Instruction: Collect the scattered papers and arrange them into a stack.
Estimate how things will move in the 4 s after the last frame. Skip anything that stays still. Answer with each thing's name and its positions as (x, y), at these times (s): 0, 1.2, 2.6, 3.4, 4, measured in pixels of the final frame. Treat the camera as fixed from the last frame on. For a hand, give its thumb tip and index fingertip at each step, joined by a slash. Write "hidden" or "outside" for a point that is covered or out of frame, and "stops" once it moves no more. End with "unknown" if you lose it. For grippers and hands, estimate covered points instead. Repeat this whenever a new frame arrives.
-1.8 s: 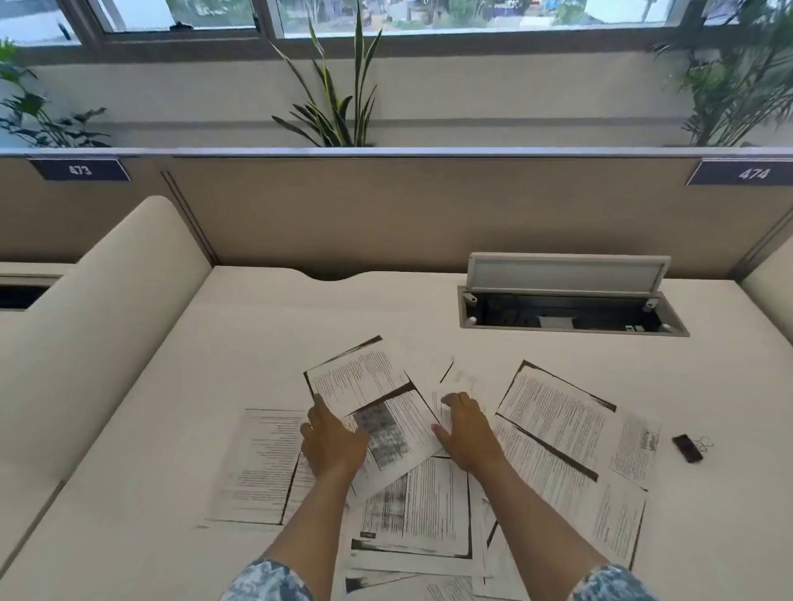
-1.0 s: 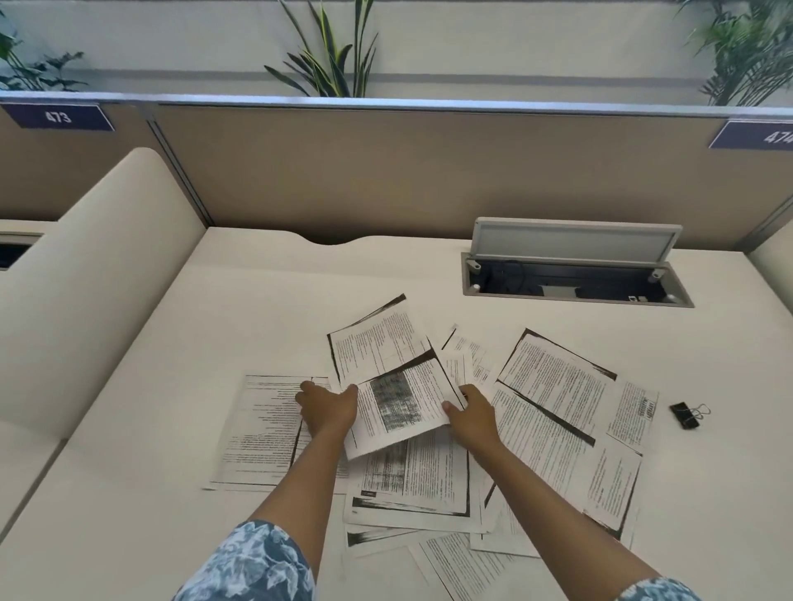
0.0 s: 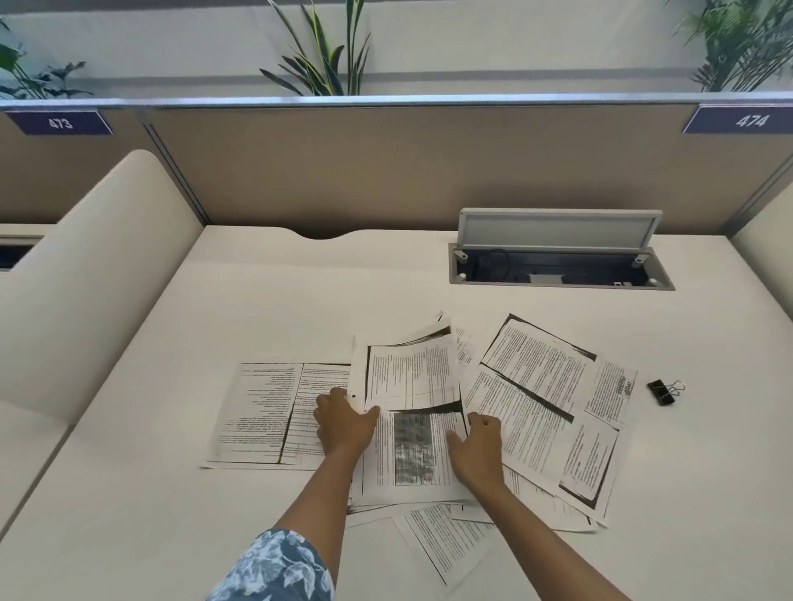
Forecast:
printed text sheet: (283, 415) (289, 400) hidden hidden hidden
left hand: (378, 407)/(346, 395) (296, 422)/(291, 428) (365, 402)/(349, 394) (387, 402)/(382, 393) (383, 410)/(377, 401)
right hand: (451, 429)/(473, 413) (448, 433)/(457, 424) (455, 420)/(456, 409) (531, 411)/(595, 413) (595, 431)/(610, 426)

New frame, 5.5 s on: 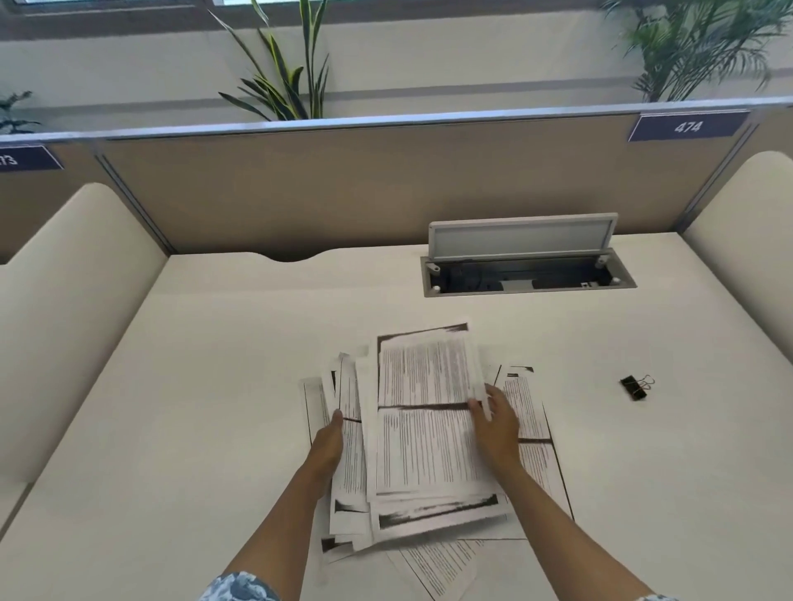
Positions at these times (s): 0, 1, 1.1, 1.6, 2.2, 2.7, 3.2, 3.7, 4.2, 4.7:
stack of printed papers: (415, 431) (412, 365) (411, 349) (413, 367) (425, 366) (445, 422) (442, 418) (506, 441) (507, 443) (496, 433)
left hand: (336, 404)/(347, 424) (385, 346)/(373, 340) (383, 339)/(373, 331) (387, 356)/(379, 343) (402, 352)/(390, 342) (412, 410)/(400, 381) (406, 402)/(383, 379) (457, 430)/(456, 420) (451, 436)/(450, 419) (468, 415)/(458, 409)
right hand: (469, 401)/(476, 388) (450, 343)/(446, 334) (452, 335)/(448, 327) (442, 360)/(458, 337) (466, 361)/(459, 358) (487, 414)/(490, 414) (482, 412)/(499, 395) (543, 429)/(559, 428) (540, 430)/(553, 424) (521, 415)/(521, 402)

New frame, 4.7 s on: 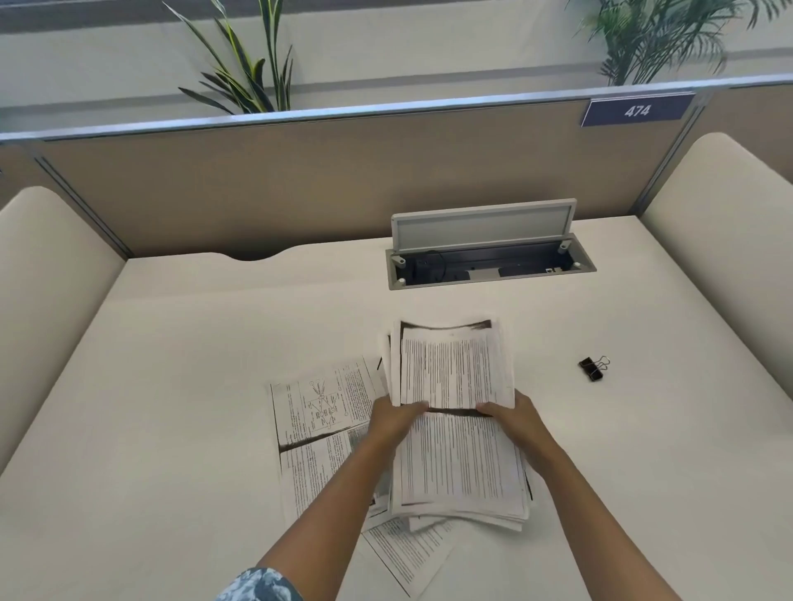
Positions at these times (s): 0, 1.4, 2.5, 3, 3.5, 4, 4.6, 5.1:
stack of printed papers: (455, 421) (372, 425) (342, 383) (355, 375) (353, 364) (288, 333) (266, 335) (262, 340)
printed sheet with gray pictures: hidden (390, 412) (390, 412) (390, 412) (390, 412) (388, 434) (386, 490) (371, 503)
left hand: (427, 405)/(419, 399) (338, 418)/(333, 410) (308, 359)/(298, 357) (326, 361)/(319, 352) (330, 368)/(316, 357) (287, 355)/(253, 373) (268, 355)/(236, 377) (264, 361)/(232, 381)
right hand: (478, 402)/(480, 390) (388, 395)/(397, 390) (370, 360)/(373, 351) (381, 367)/(386, 345) (413, 370)/(433, 356) (433, 410)/(484, 387) (420, 408)/(437, 402) (400, 453)/(423, 406)

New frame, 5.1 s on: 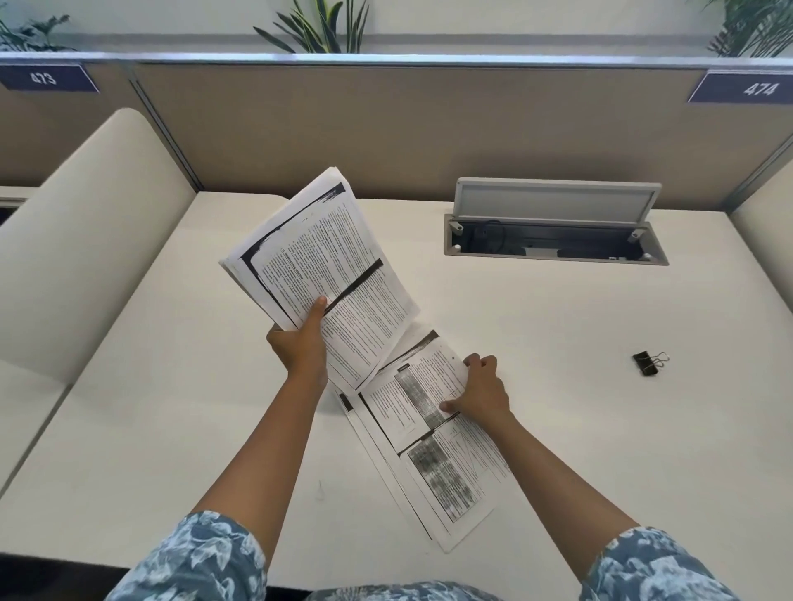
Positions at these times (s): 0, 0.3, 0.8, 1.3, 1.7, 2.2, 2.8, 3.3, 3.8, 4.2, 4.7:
stack of printed papers: (326, 280) (322, 285) (313, 297) (378, 370) (421, 381) (418, 375) (433, 304) (438, 322) (438, 317) (443, 320) (443, 324)
printed sheet with gray pictures: (436, 434) (438, 429) (485, 403) (487, 344) hidden hidden hidden hidden hidden hidden hidden
left hand: (327, 299)/(293, 314) (321, 301)/(290, 315) (309, 308)/(281, 319) (382, 356)/(371, 346) (373, 344)/(371, 349) (392, 351)/(388, 343) (408, 300)/(394, 287) (415, 291)/(406, 279) (411, 274)/(402, 270) (373, 241)/(400, 261) (413, 273)/(410, 277)
right hand: (438, 409)/(466, 370) (444, 400)/(463, 381) (510, 364)/(508, 365) (512, 339)/(506, 340) (470, 356)/(482, 348) (442, 360)/(475, 335) (455, 310)/(464, 297) (466, 307)/(478, 286) (463, 311)/(472, 293) (471, 293)/(480, 275) (465, 329)/(474, 313)

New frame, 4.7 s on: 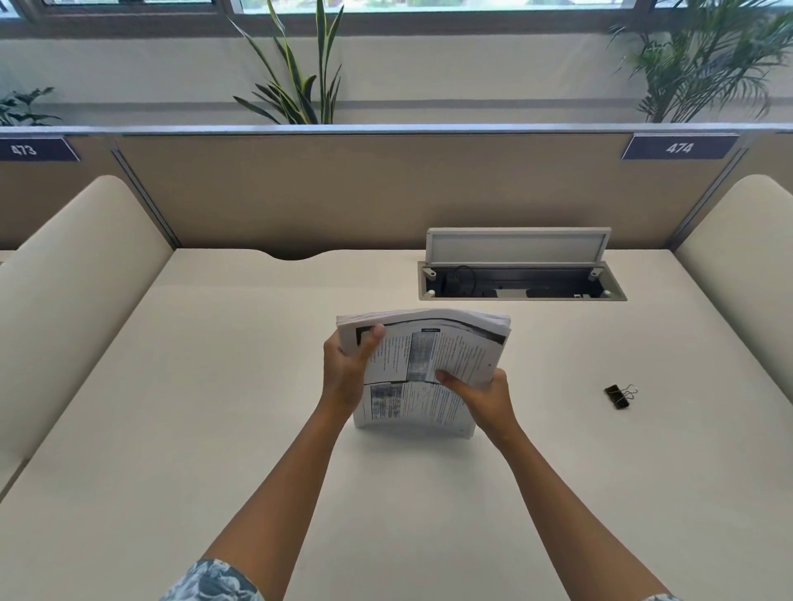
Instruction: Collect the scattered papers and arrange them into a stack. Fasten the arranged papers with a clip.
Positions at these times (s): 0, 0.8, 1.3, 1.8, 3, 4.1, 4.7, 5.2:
stack of printed papers: (419, 372) (423, 371) (419, 367) (421, 372) (425, 386) (442, 446) stops
left hand: (386, 325)/(384, 328) (399, 343)/(393, 336) (387, 330)/(384, 328) (394, 342)/(391, 337) (406, 363)/(392, 356) (396, 399)/(401, 399) stops
right hand: (441, 375)/(449, 358) (441, 368)/(454, 347) (440, 358)/(450, 335) (441, 365)/(448, 350) (446, 384)/(451, 370) (459, 425)/(466, 429) (573, 391)/(585, 377) (620, 390)/(630, 393)

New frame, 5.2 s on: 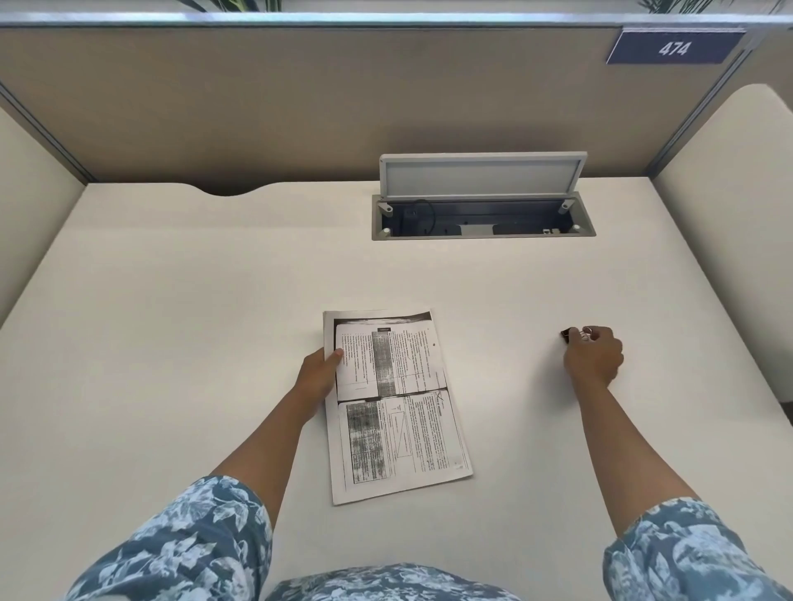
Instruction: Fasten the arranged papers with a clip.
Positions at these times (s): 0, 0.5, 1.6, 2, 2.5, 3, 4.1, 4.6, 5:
black binder clip: (571, 335) (488, 340) (384, 371) (383, 375) (376, 375) (375, 360) (343, 312) stops
left hand: (338, 349)/(345, 349) (338, 350)/(345, 349) (339, 351)/(349, 350) (334, 334)/(344, 339) (328, 328)/(322, 340) (328, 328)/(331, 338) (326, 323)/(341, 327) stops
right hand: (575, 333)/(585, 335) (490, 331)/(491, 337) (395, 374)/(397, 367) (394, 384)/(397, 370) (379, 373)/(388, 370) (384, 364)/(392, 354) (356, 309)/(352, 299) (351, 311)/(349, 300) (348, 313)/(346, 304)

